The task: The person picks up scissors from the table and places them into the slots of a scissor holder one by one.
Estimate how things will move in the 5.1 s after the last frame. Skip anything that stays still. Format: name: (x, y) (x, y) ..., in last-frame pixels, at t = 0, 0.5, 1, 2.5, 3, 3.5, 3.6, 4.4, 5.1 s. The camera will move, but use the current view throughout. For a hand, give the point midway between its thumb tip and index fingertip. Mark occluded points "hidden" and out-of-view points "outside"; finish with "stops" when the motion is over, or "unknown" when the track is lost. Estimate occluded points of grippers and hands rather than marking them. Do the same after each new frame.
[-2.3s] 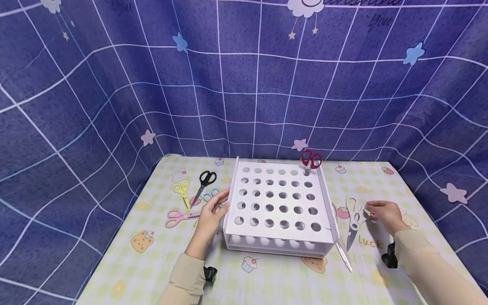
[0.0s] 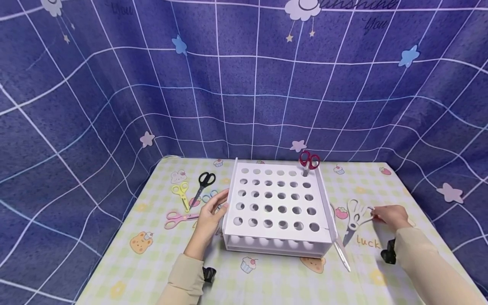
white scissors: (354, 224) (355, 224) (354, 224) hidden (362, 208) (360, 198) (361, 194) (357, 177) (349, 166)

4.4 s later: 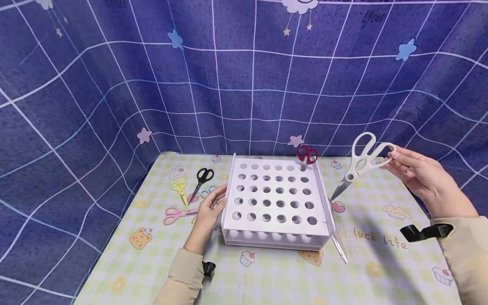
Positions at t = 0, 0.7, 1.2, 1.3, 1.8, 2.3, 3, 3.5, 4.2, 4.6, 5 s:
white scissors: (355, 171) (346, 160) (339, 161) (338, 161) (331, 160) (327, 159) (322, 166) (320, 170) (316, 176) (313, 180) (311, 183)
right hand: (389, 152) (383, 145) (373, 146) (371, 146) (362, 145) (356, 145) (347, 150) (344, 154) (338, 160) (332, 164) (329, 166)

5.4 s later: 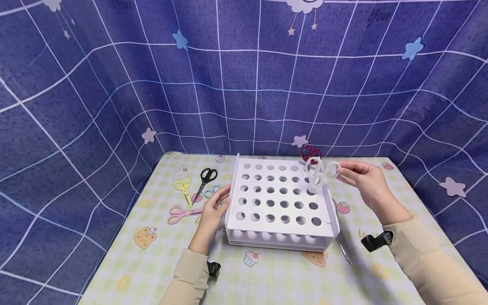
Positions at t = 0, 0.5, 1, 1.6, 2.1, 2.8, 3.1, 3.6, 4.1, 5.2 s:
right hand: (333, 167) (331, 167) (330, 169) (330, 170) (330, 172) (332, 176) (331, 179) (329, 182) (327, 186) (329, 193)

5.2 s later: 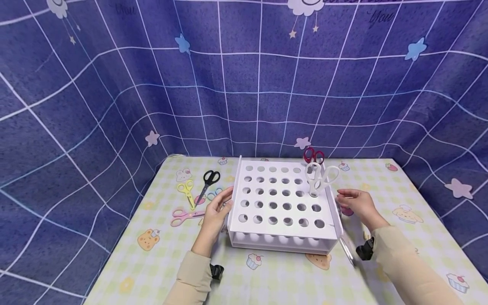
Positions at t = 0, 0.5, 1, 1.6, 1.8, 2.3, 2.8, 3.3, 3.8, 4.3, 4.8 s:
large pale pink scissors: (342, 238) (342, 238) (342, 238) (342, 238) (342, 238) (342, 236) (343, 235) (346, 231) (347, 227) (351, 220) (355, 210)
right hand: (332, 195) (333, 199) (332, 201) (332, 205) (332, 205) (333, 204) (335, 203) (341, 204) (349, 199) (356, 193) (365, 183)

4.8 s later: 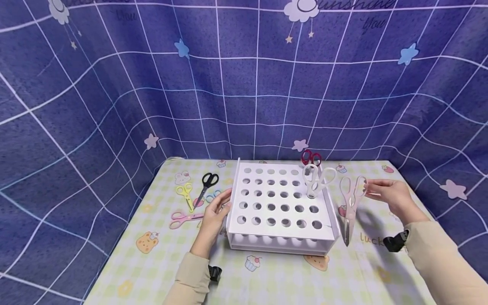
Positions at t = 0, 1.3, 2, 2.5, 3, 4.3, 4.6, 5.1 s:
large pale pink scissors: (351, 210) (352, 189) (350, 174) (348, 165) (343, 155) (326, 146) (316, 145) (304, 144)
right hand: (361, 184) (368, 167) (367, 153) (367, 143) (362, 132) (344, 119) (333, 119) (318, 117)

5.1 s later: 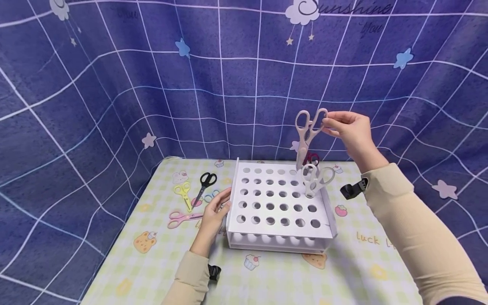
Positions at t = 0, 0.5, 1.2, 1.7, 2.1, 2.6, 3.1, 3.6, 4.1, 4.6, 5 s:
large pale pink scissors: (304, 144) (295, 142) (285, 145) (276, 146) (268, 146) (262, 148) (255, 151) (251, 155) (250, 160) (247, 165) (246, 168)
right hand: (318, 118) (309, 117) (298, 122) (290, 123) (282, 124) (275, 126) (268, 130) (262, 134) (259, 139) (255, 146) (254, 149)

